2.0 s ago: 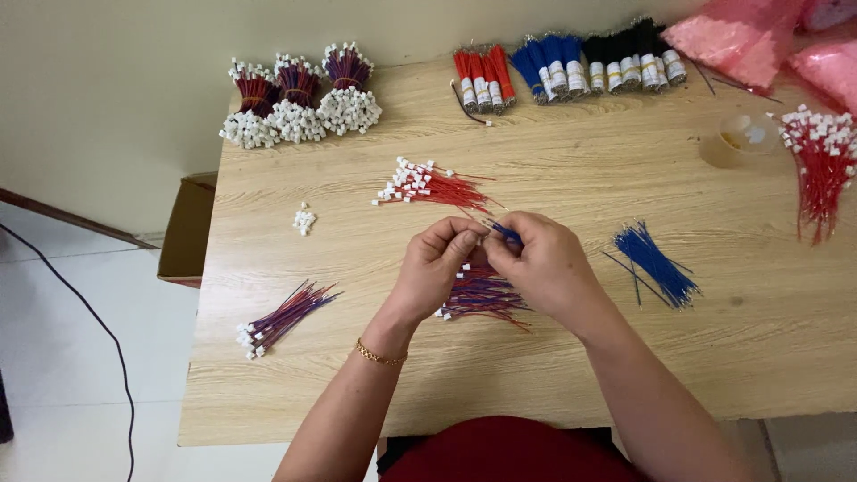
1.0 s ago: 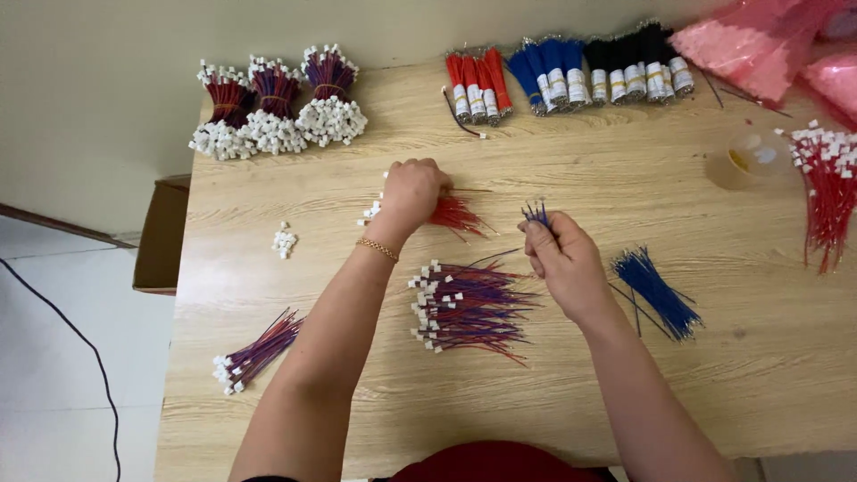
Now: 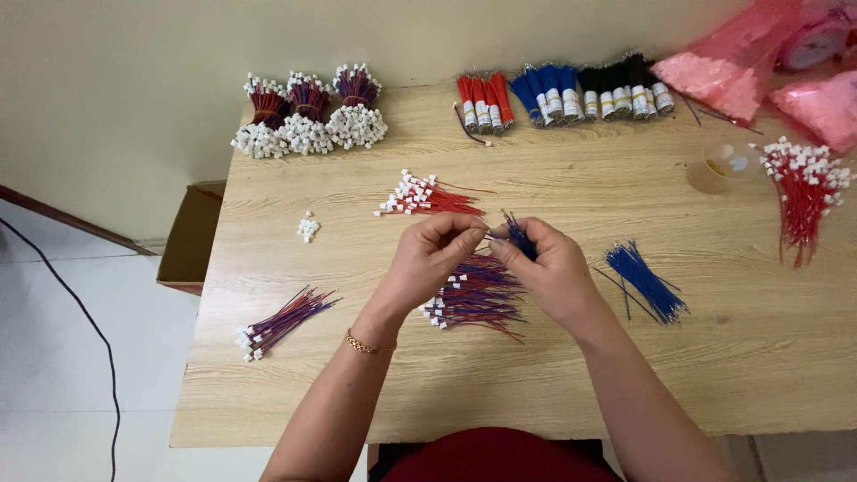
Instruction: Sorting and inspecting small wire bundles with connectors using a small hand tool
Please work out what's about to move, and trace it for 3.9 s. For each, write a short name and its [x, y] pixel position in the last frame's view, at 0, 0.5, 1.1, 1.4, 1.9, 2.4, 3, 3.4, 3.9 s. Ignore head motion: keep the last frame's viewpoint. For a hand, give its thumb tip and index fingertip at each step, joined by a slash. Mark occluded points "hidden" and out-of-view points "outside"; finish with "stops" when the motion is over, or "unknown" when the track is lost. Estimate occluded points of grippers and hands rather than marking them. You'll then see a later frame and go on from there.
small bunch of blue wires: [520, 238] [520, 242] [515, 243] [513, 245] [526, 221] [534, 201] [522, 214] [507, 241] [512, 245]
red wire with white connector: [479, 232] [481, 240] [480, 240] [484, 242] [471, 247] hidden hidden hidden hidden
red wire with white connector: hidden hidden hidden hidden hidden [447, 185] [459, 178] [478, 234] [476, 242]
left hand: [479, 231]/[483, 225] [475, 238]/[484, 231] [469, 234]/[481, 230] [474, 239]/[485, 232] [454, 247]/[458, 242] [435, 170]/[433, 171] [451, 176]/[455, 165] [478, 236]/[480, 228] [470, 245]/[477, 231]
right hand: [496, 242]/[496, 234] [498, 241]/[503, 239] [492, 247]/[496, 241] [495, 244]/[501, 247] [513, 222]/[501, 231] [531, 204]/[524, 214] [514, 211]/[512, 221] [494, 241]/[493, 247] [491, 249]/[493, 246]

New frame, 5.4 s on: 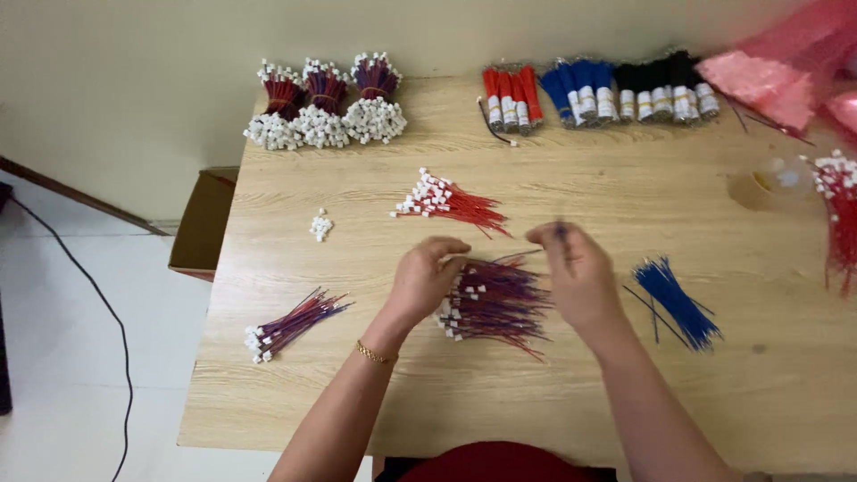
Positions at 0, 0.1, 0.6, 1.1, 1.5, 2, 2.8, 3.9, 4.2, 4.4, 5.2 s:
small bunch of blue wires: [561, 237] [576, 219] [550, 219] [535, 233] [533, 270] [550, 276] [541, 275] [574, 216] [551, 219] [553, 223] [552, 261]
red wire with white connector: hidden hidden [428, 177] [448, 172] [500, 255] [507, 266] [502, 265] [498, 256] stops
red wire with white connector: hidden hidden hidden hidden hidden hidden hidden hidden [465, 188] [484, 174] [507, 264]
left hand: [464, 259]/[467, 248] [435, 226]/[444, 219] [424, 171]/[430, 168] [444, 174]/[448, 161] [508, 267]/[509, 258] [500, 267]/[506, 264] [493, 264]/[503, 256] [453, 180]/[456, 170] [456, 178]/[456, 178] [469, 170]/[470, 163] [508, 269]/[512, 263]
right hand: [540, 235]/[531, 241] [560, 221]/[547, 227] [547, 222]/[541, 228] [529, 232]/[522, 235] [525, 266]/[522, 267] [523, 278]/[526, 276] [518, 280]/[523, 276] [564, 218]/[549, 223] [543, 222]/[536, 233] [541, 223]/[537, 234] [536, 259]/[529, 278]

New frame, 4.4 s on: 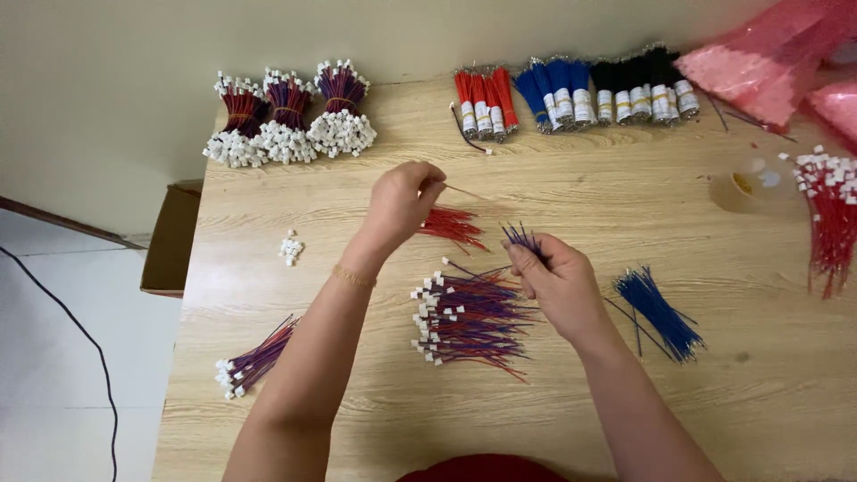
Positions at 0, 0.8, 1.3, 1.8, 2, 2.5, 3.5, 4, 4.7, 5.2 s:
small bunch of blue wires: [528, 245] [525, 294] [526, 313] [523, 309] [522, 308] [512, 309] [533, 239] [518, 249] [522, 303] [529, 309]
red wire with white connector: [457, 189] [478, 296] [478, 294] [479, 296] [479, 297] [482, 295] hidden hidden hidden hidden
red wire with white connector: hidden hidden hidden hidden hidden hidden [431, 206] [434, 191] [478, 286] [486, 300]
left hand: [441, 185]/[441, 178] [479, 302]/[483, 295] [463, 282]/[476, 272] [466, 285]/[481, 278] [465, 286]/[482, 280] [476, 287]/[487, 282] [418, 191]/[415, 186] [422, 178]/[424, 168] [476, 285]/[481, 274] [475, 299]/[483, 282]
right hand: [515, 246]/[512, 256] [508, 292]/[502, 311] [502, 316]/[508, 315] [500, 313]/[505, 307] [498, 313]/[505, 307] [494, 311]/[501, 308] [531, 242]/[518, 247] [513, 253]/[508, 257] [507, 302]/[503, 295] [507, 309]/[506, 306]

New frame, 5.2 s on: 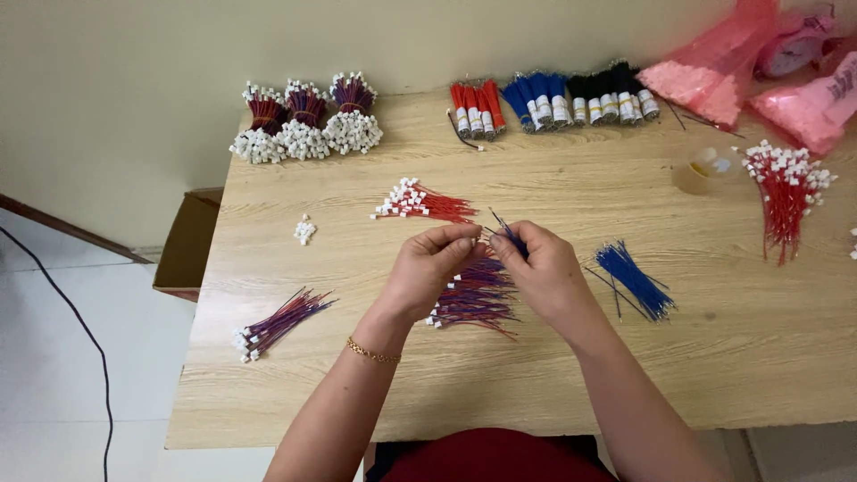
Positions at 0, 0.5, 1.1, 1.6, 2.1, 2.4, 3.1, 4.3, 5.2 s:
small bunch of blue wires: [514, 240] [508, 239] [496, 243] [571, 200] [553, 217] [547, 217] [533, 212] [511, 245] [503, 247]
red wire with white connector: [479, 240] [475, 239] [477, 240] [463, 253] hidden hidden hidden hidden hidden
red wire with white connector: hidden hidden hidden hidden hidden [429, 194] [445, 169] [474, 241] [479, 239]
left hand: [470, 243]/[477, 231] [466, 241]/[472, 227] [474, 242]/[476, 233] [441, 261]/[446, 251] [403, 213]/[407, 205] [414, 194]/[414, 183] [424, 179]/[422, 172] [466, 240]/[473, 231] [470, 240]/[476, 230]
right hand: [496, 239]/[496, 241] [494, 242]/[494, 241] [484, 244]/[490, 242] [564, 185]/[551, 192] [550, 204]/[539, 203] [544, 206]/[534, 204] [508, 209]/[510, 207] [496, 238]/[498, 239] [488, 245]/[494, 245]

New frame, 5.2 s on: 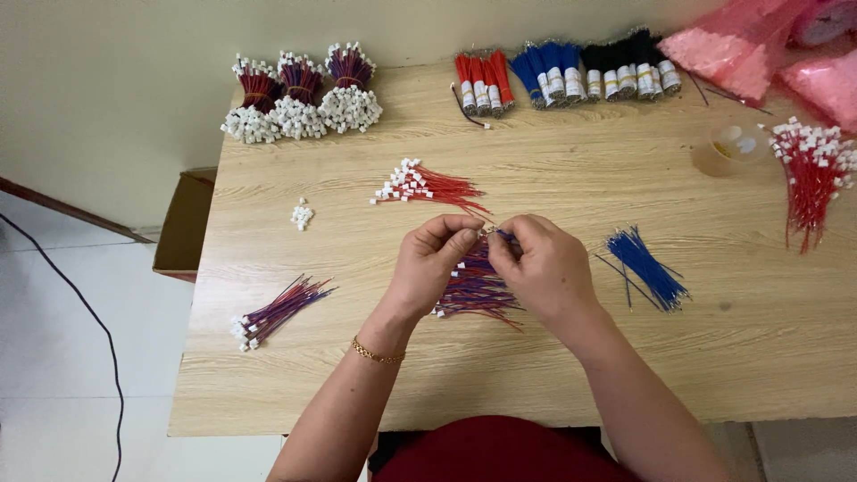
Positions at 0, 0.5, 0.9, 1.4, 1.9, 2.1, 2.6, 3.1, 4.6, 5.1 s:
small bunch of blue wires: [509, 241] [504, 236] [502, 240] [550, 218] [528, 216] [521, 216] [517, 225] [516, 232] [515, 263] [510, 261]
red wire with white connector: [483, 232] [480, 230] [482, 235] [464, 239] hidden hidden hidden hidden hidden hidden
red wire with white connector: hidden hidden hidden hidden hidden hidden [426, 199] [443, 190] [479, 258] [480, 257]
left hand: [474, 233]/[481, 222] [471, 231]/[476, 222] [476, 235]/[482, 226] [444, 243]/[447, 235] [394, 194]/[387, 183] [395, 194]/[390, 187] [429, 201]/[427, 196] [435, 192]/[437, 183] [468, 254]/[475, 245] [472, 256]/[478, 246]
right hand: [494, 239]/[500, 239] [493, 233]/[498, 234] [489, 239]/[492, 236] [539, 206]/[522, 216] [528, 210]/[523, 217] [522, 213]/[517, 218] [511, 228]/[506, 224] [511, 234]/[503, 233] [495, 262]/[497, 261] [492, 259]/[498, 258]

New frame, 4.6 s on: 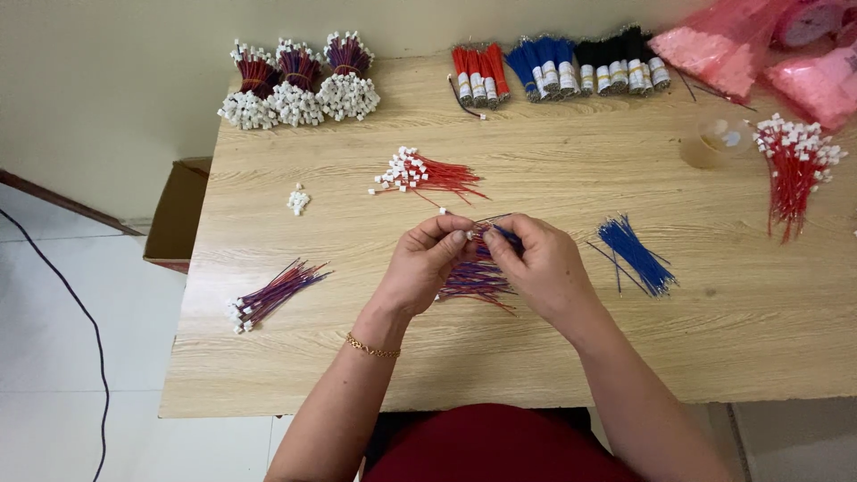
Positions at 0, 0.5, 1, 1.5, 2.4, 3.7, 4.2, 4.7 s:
small bunch of blue wires: [508, 237] [502, 237] [488, 230] [511, 196] [506, 217] [505, 239] [504, 238] [501, 234]
red wire with white connector: hidden hidden hidden hidden [402, 169] [476, 227] stops
left hand: [461, 233]/[469, 224] [465, 235]/[472, 225] [466, 229]/[469, 221] [392, 184]/[391, 170] [395, 175]/[394, 164] [460, 232]/[465, 220] stops
right hand: [488, 236]/[490, 236] [485, 235]/[490, 234] [472, 226]/[473, 227] [511, 194]/[502, 195] [489, 219]/[489, 213] [490, 235]/[492, 235] stops

